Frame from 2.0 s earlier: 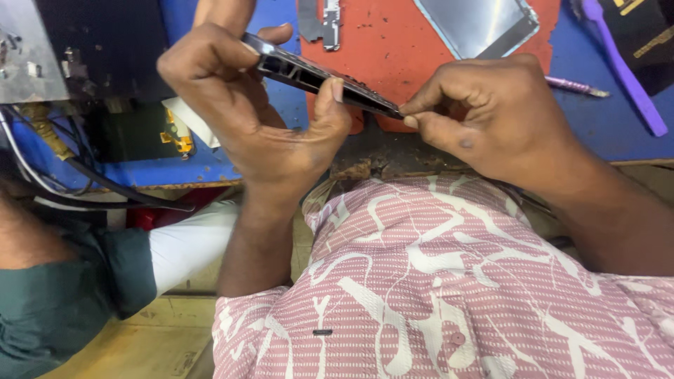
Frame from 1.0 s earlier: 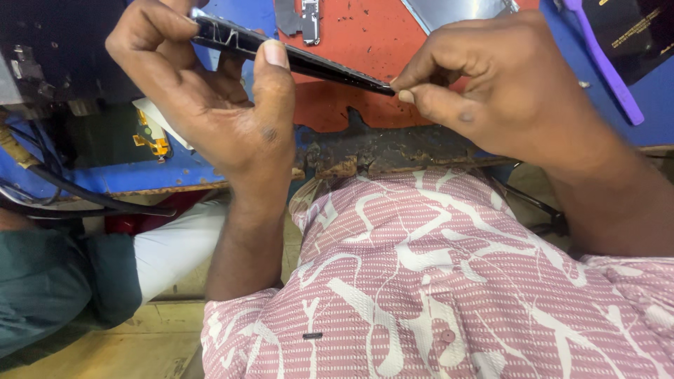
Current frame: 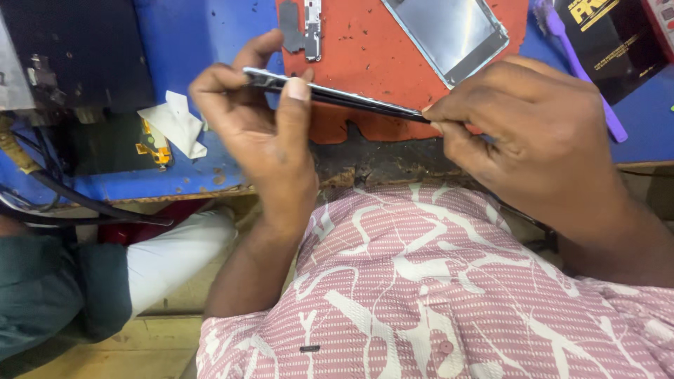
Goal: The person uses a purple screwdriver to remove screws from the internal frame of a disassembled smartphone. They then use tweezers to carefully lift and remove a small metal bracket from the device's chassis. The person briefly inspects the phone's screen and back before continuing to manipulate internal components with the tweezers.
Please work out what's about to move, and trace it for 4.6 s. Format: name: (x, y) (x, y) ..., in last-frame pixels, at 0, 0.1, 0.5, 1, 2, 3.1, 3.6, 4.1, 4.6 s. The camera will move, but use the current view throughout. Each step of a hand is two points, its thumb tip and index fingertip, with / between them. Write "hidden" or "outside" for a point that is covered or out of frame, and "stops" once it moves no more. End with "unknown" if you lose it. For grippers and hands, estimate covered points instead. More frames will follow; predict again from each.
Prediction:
opened smartphone: (335, 96) (334, 91) (325, 75) (322, 74) (311, 82) (317, 80) stops
left hand: (297, 83)/(247, 83) (306, 81)/(252, 83) (388, 122)/(389, 85) (387, 117)/(395, 84) (390, 97)/(387, 85) (388, 104)/(393, 80) (391, 104)/(394, 79) (390, 108)/(397, 78) (394, 110)/(401, 84)
right hand: (439, 124)/(439, 112) (439, 121)/(434, 105) (434, 95)/(426, 83) (443, 95)/(430, 83) (425, 108)/(419, 90) (444, 115)/(444, 100) (448, 98)/(444, 85) (453, 124)/(446, 104) (469, 107)/(444, 98)

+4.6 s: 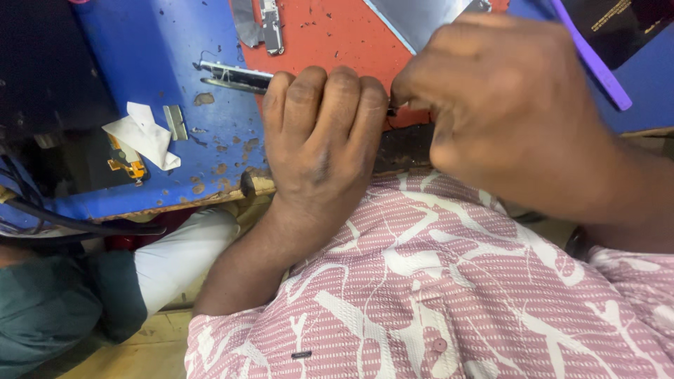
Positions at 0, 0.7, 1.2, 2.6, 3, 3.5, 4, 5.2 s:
opened smartphone: (276, 84) (277, 81) (275, 82) (277, 82) (280, 80) (286, 79) (293, 74) (290, 88)
thin metal blade: hidden (395, 100) hidden hidden (399, 109) hidden hidden (457, 91)
left hand: (365, 107)/(367, 79) (368, 105)/(367, 80) (362, 109)/(364, 81) (365, 108)/(364, 83) (366, 110)/(368, 85) (372, 115)/(372, 87) (362, 117)/(371, 89) (347, 124)/(363, 97)
right hand: (443, 98)/(413, 92) (442, 73)/(414, 79) (436, 124)/(415, 102) (424, 104)/(413, 100) (428, 120)/(419, 104) (436, 114)/(431, 115) (452, 116)/(437, 112) outside

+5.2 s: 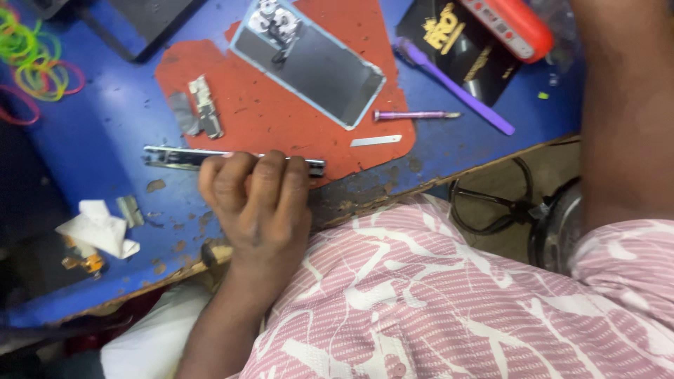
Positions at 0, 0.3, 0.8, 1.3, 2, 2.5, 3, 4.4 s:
metal tweezers: hidden hidden hidden (319, 252) (342, 219) (439, 184) (405, 208) (404, 167)
left hand: (290, 180)/(298, 157) (301, 172)/(301, 159) (299, 177)/(299, 165) (303, 179)/(301, 166) (304, 180)/(303, 169) (303, 184)/(302, 168) (308, 183)/(307, 171) (311, 182)/(308, 179)
right hand: (518, 17)/(502, 8) (428, 113)/(414, 111) (446, 169)/(433, 167) (392, 163)/(352, 159) (391, 220)/(378, 207) (380, 194)/(384, 181) (346, 200)/(353, 191) (349, 183)/(369, 177)

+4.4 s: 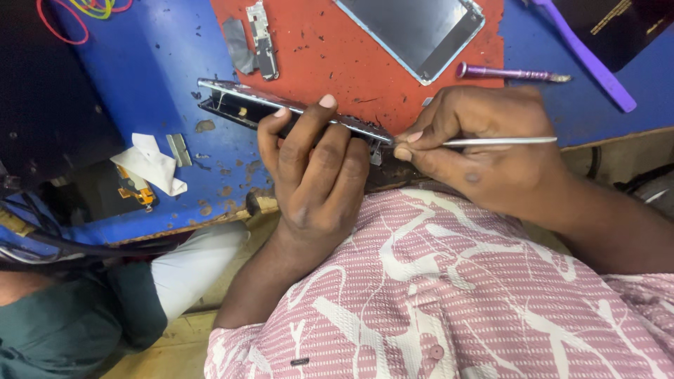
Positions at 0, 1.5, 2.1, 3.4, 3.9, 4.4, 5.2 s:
opened smartphone: (293, 116) (297, 116) (294, 108) (343, 52) (343, 44) (321, 48) (246, 54)
metal tweezers: (476, 142) (454, 167) (474, 170) (538, 26) outside (521, 56) (462, 149)
left hand: (362, 146)/(360, 142) (358, 147)/(360, 146) (353, 142)/(355, 148) (377, 85)/(384, 60) (390, 97)/(377, 70) (382, 98)/(334, 54) (311, 74)/(262, 69)
right hand: (406, 153)/(431, 150) (403, 157)/(413, 153) (416, 163)/(435, 157) (422, 85)/(438, 56) (422, 48)/(419, 15) (390, 92)/(428, 83) (369, 136)/(414, 129)

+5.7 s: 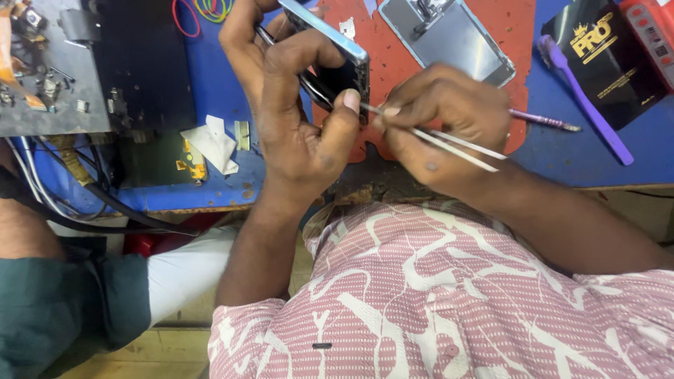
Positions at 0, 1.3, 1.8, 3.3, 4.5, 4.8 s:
opened smartphone: (321, 55) (306, 107) (310, 120) (348, 131) (418, 105) outside
metal tweezers: (434, 137) (385, 200) (556, 74) (546, 137) (462, 69) (462, 69)
left hand: (348, 91)/(328, 64) (306, 160)/(256, 57) (204, 111)/(256, 57) (357, 173)/(329, 101) (281, 163)/(244, 117) (103, 110)/(70, 101)
right hand: (378, 115)/(396, 119) (352, 157)/(350, 135) (555, 86)/(552, 81) (504, 129)/(525, 115) (449, 116)/(448, 88) (416, 34)/(399, 10)

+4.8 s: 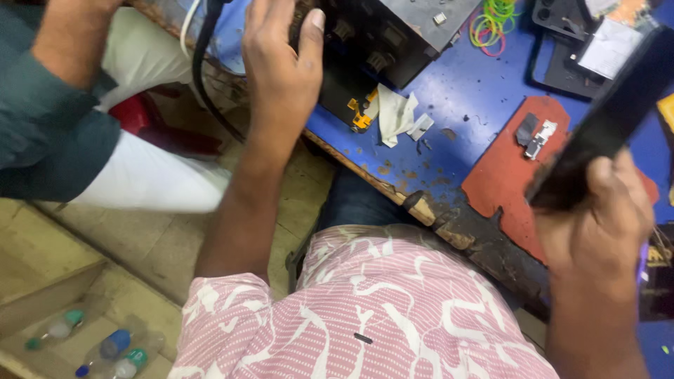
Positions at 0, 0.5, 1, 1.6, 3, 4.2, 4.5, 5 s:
opened smartphone: (606, 116) (531, 21) (505, 11) (490, 12) (485, 25) outside (656, 239) outside
orange flex cable: hidden (314, 19) (399, 3) (395, 7) (348, 50) hidden hidden (570, 181)
left hand: (312, 13)/outside (355, 53)/(360, 39) (385, 42)/(378, 39) (382, 44)/(373, 39) (376, 45)/(355, 37) (610, 166)/(616, 160) (578, 168)/(583, 164) (562, 177)/(564, 179)
right hand: (598, 166)/(586, 140) (547, 51)/(524, 59) (497, 38)/(491, 40) (494, 38)/(477, 38) (447, 59)/(475, 13) (618, 211)/outside (584, 208)/(642, 217) (621, 213)/(657, 205)

